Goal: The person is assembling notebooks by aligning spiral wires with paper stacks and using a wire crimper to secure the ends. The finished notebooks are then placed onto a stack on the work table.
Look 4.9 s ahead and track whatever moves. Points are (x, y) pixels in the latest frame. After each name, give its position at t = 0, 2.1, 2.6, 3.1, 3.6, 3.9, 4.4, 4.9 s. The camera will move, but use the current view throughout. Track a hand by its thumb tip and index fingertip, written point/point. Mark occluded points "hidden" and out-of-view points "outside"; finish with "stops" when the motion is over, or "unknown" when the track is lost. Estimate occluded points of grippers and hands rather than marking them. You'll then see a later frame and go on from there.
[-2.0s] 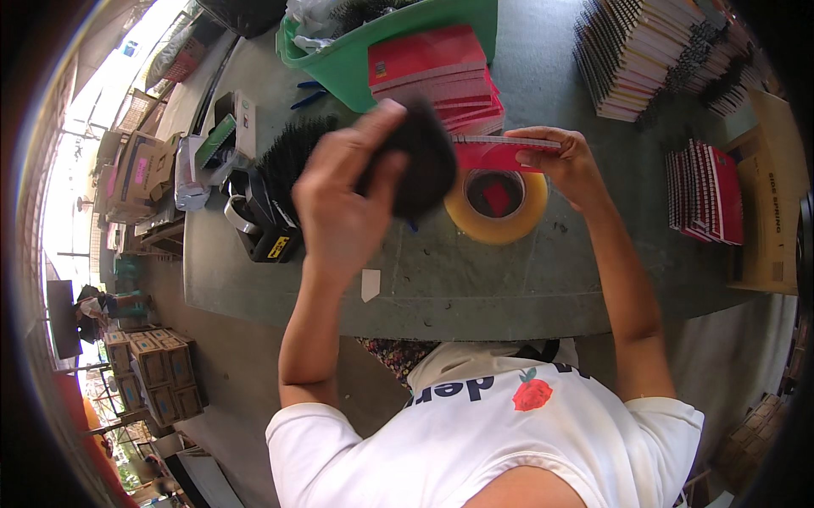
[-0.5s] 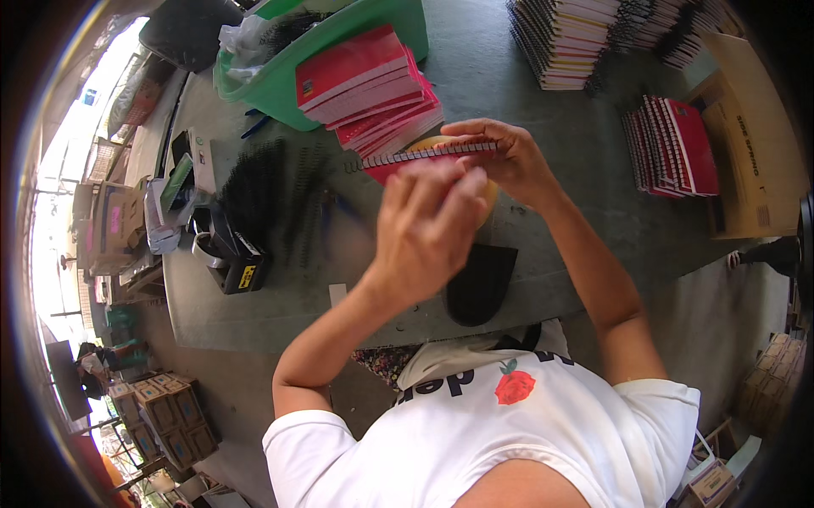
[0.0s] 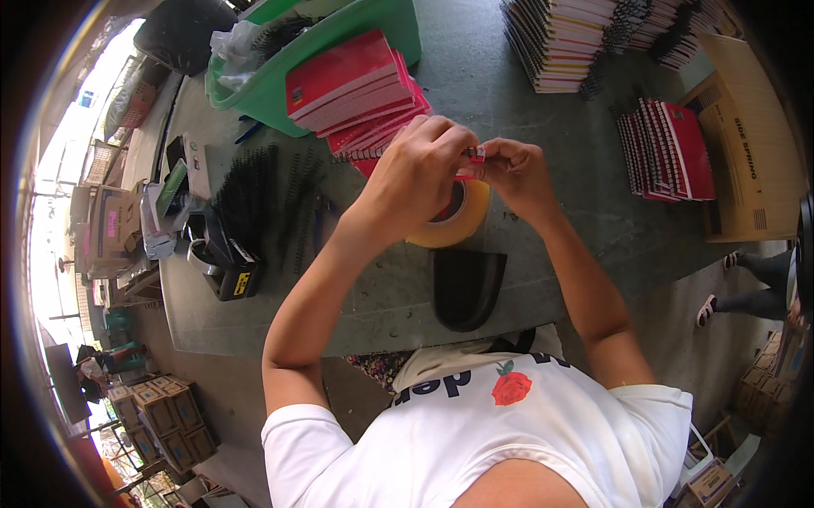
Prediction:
red notebook: (426, 165) (692, 154) stops
red notebook: (338, 71) (338, 71) (345, 71) (431, 169) (443, 147) (417, 163) stops
black spiral wire: (407, 154) (676, 155) stops
black spiral wire: hidden hidden hidden hidden (314, 176) (293, 184) (352, 196) (352, 254)
right hand: (468, 168)/(467, 158) (583, 100)/(588, 72) (329, 103)/(311, 92) (450, 135)/(432, 114) (440, 141)/(440, 127) (423, 156)/(420, 146) (396, 155)/(389, 147) (399, 164)/(388, 155)

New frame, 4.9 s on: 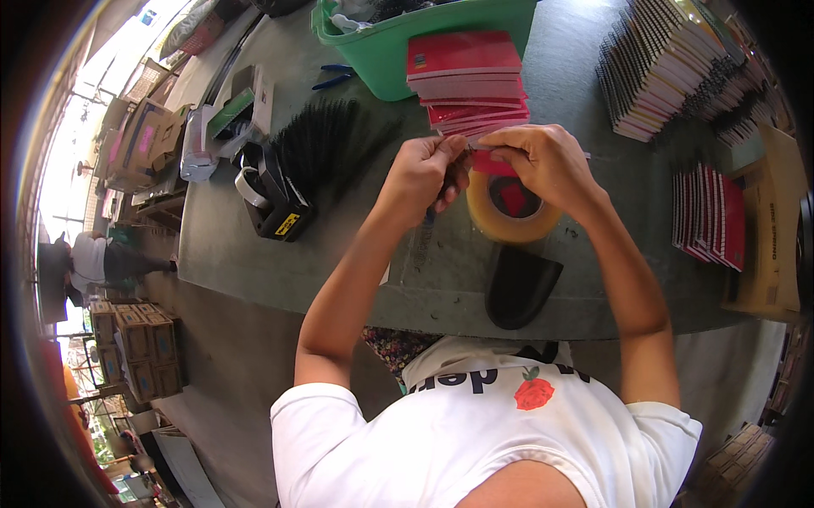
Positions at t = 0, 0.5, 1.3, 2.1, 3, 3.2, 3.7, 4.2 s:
black rubber pad: (520, 287) (520, 287) (463, 124) (487, 128) (552, 196) (551, 219) (529, 279) (529, 279)
red notebook: (513, 159) (525, 161) (525, 153) (535, 166) (530, 158) (533, 164) (549, 170) (529, 164)
black spiral wire: (426, 222) (439, 156) (486, 123) (531, 147) (552, 147) (535, 157) (545, 159) (530, 154)
left hand: (460, 138)/(466, 152) (463, 160)/(459, 143) (433, 129)/(456, 80) (477, 140)/(495, 101) (519, 148)/(546, 121) (535, 199)/(553, 169) (546, 176)/(548, 152) (579, 185)/(587, 173)
right hand: (498, 152)/(489, 141) (481, 150)/(481, 131) (539, 157)/(534, 141) (547, 165)/(540, 150) (545, 178)/(537, 158) (546, 181)/(536, 162) (559, 174)/(552, 162) (558, 183)/(553, 168)

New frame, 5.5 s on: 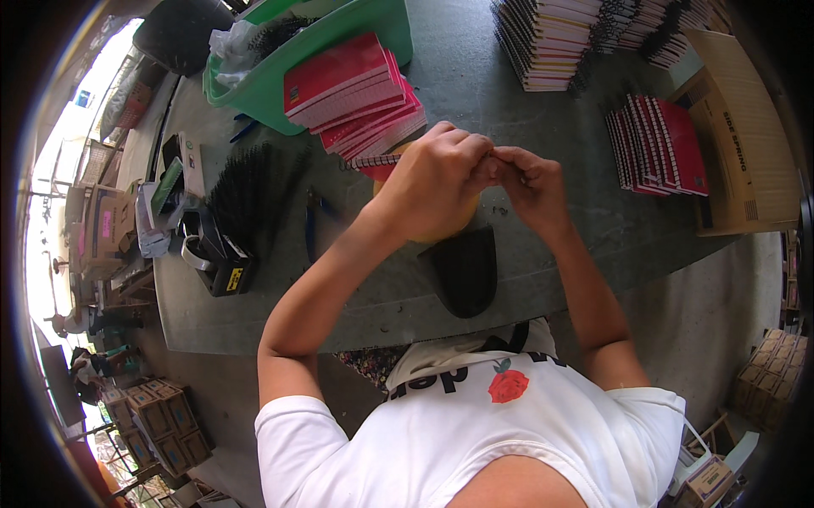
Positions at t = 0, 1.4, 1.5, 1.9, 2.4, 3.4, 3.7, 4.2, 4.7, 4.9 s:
black rubber pad: (462, 271) (462, 271) (462, 271) (462, 271) (462, 271) (462, 271) (462, 271) (462, 271) (474, 284) (356, 199)
red notebook: (410, 165) (675, 148) (664, 136) (674, 138) stops
red notebook: (334, 72) (334, 72) (334, 72) (334, 72) (331, 75) (407, 150) (412, 147) (419, 148) (410, 148) (422, 142)
black spiral wire: (407, 157) (661, 144) (650, 131) (658, 136) stops
black spiral wire: hidden hidden hidden hidden (263, 170) (343, 181) (345, 165) (338, 168) (330, 177) (336, 155)
black spiral wire: hidden hidden hidden hidden hidden hidden hidden (350, 211) (366, 257) (366, 257)
left hand: (480, 167)/(493, 149) (502, 212)/(519, 182) (502, 214)/(517, 184) (292, 166)/(286, 161) (275, 168)/(262, 165) (358, 168)/(355, 153) (358, 161)/(354, 151) (357, 166)/(345, 148) (452, 271)/(438, 236) (343, 188)/(337, 151)
right hand: (496, 161)/(483, 151) (688, 126)/(689, 127) (678, 120)/(681, 125) (466, 63)/(456, 42) (339, 90)/(319, 82) (394, 152)/(384, 133) (394, 151)/(382, 141) (377, 149)/(369, 138) (423, 137)/(417, 121) (442, 138)/(433, 124)

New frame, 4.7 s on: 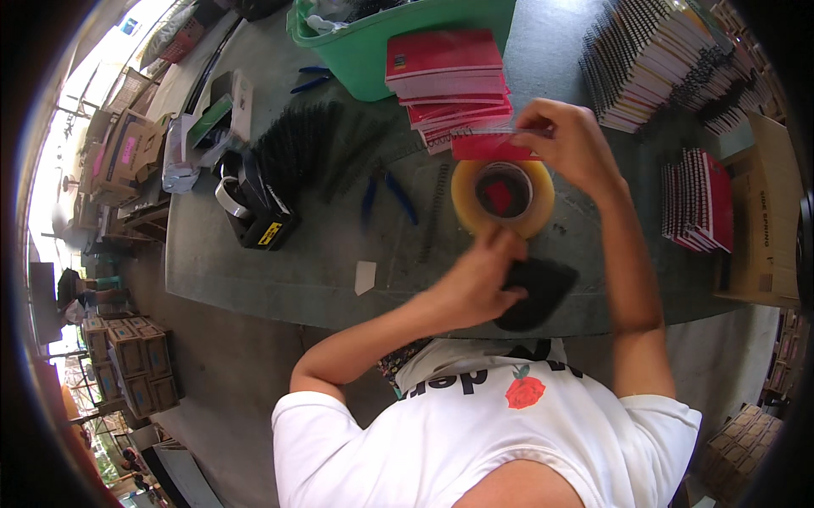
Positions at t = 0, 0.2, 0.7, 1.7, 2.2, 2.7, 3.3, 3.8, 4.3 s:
black rubber pad: (535, 292) (461, 179) (485, 183) (534, 190) (514, 286) stops
red notebook: (500, 146) (514, 145) (520, 153) (515, 149) (520, 156) (536, 163) (526, 164) (537, 178) (717, 159)
black spiral wire: (413, 151) (453, 130) (490, 131) (530, 135) (508, 141) (538, 156) (524, 155) (534, 173) hidden
left hand: (512, 275)/(513, 238) (443, 165)/(452, 126) (471, 157)/(494, 121) (516, 154)/(534, 123) (537, 233)/(545, 198) (552, 168)/(562, 145) (567, 179)/(577, 169) (551, 178)/(573, 160) (527, 112)/(540, 89)
right hand: (517, 140)/(515, 123) (535, 147)/(528, 131) (529, 163)/(523, 143) (534, 169)/(527, 149) (548, 161)/(538, 147) (546, 175)/(539, 165) (555, 176)/(551, 161) (545, 177)/(544, 163) (690, 182)/(699, 139)

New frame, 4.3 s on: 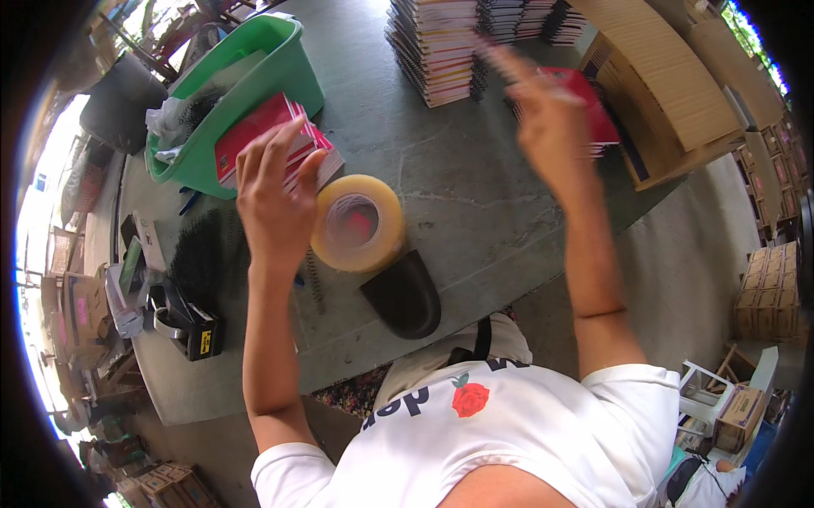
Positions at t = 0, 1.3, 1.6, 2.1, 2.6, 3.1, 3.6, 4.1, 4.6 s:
red notebook: (507, 66) (577, 106) stops
red notebook: (252, 135) (252, 135) (252, 135) (237, 159) (331, 196) (330, 195) (335, 189) (330, 191) (337, 185)
black spiral wire: (314, 279) (275, 291) (260, 263) (268, 294) (274, 234) (279, 239) (261, 226) stops
left hand: (311, 157)/(307, 133) (261, 228)/(267, 227) (259, 231)/(262, 220) (255, 222)/(264, 215) (293, 230)/(283, 216) (284, 221)/(296, 232) (275, 226)/(271, 212) (272, 221)/(276, 217) (280, 222)/(274, 207)
right hand: (512, 106)/(493, 60) (547, 114)/(574, 55) (308, 126)/(295, 96) (261, 163)/(247, 141) (309, 205)/(299, 194) (305, 207)/(295, 200) (295, 205)/(283, 193) (313, 199)/(295, 192) (298, 204)/(287, 188)

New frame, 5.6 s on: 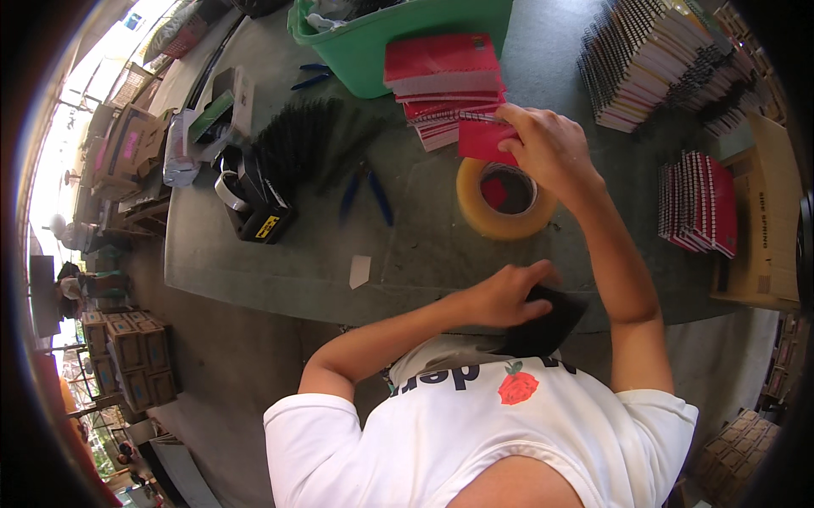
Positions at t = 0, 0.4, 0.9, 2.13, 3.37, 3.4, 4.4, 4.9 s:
black rubber pad: (543, 321) (418, 125) (428, 116) (464, 262) (464, 262) (464, 262) (430, 177) (447, 156)
red notebook: (499, 138) (502, 139) (503, 141) (492, 143) (482, 148) (480, 149) (487, 143) (499, 156)
black spiral wire: (443, 117) (464, 117) (472, 128) (435, 130) (398, 148) (396, 150) (428, 126) (454, 139)
left hand: (545, 307)/(549, 278) (442, 167)/(460, 127) (423, 134)/(437, 86) (439, 133)/(436, 124) (444, 201)/(439, 172) (444, 218)/(436, 188) (414, 181)/(409, 135) (426, 164)/(452, 126)
right hand: (510, 138)/(509, 129) (520, 138)/(512, 122) (520, 144)/(514, 131) (491, 146)/(474, 125) (461, 139)/(466, 129) (460, 139)/(466, 130) (493, 137)/(494, 123) (508, 152)/(502, 141)

